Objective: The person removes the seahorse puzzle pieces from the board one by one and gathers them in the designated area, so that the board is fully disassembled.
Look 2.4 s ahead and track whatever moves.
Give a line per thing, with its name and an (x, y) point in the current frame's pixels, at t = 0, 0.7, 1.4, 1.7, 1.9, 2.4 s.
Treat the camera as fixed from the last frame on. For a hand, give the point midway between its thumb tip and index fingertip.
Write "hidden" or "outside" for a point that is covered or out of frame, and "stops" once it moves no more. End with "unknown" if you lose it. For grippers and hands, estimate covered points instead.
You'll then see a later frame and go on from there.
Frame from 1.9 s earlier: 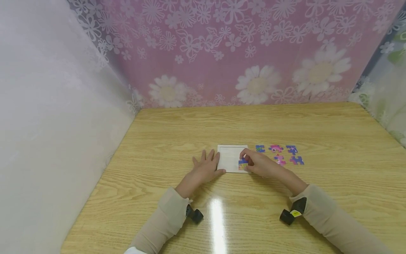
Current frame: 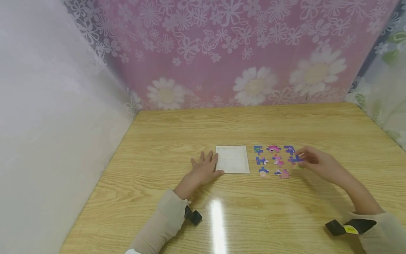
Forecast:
blue and tan puzzle piece: (299, 161) (301, 171) (299, 171) (299, 172) (299, 172) hidden
right hand: (300, 159) (303, 166) stops

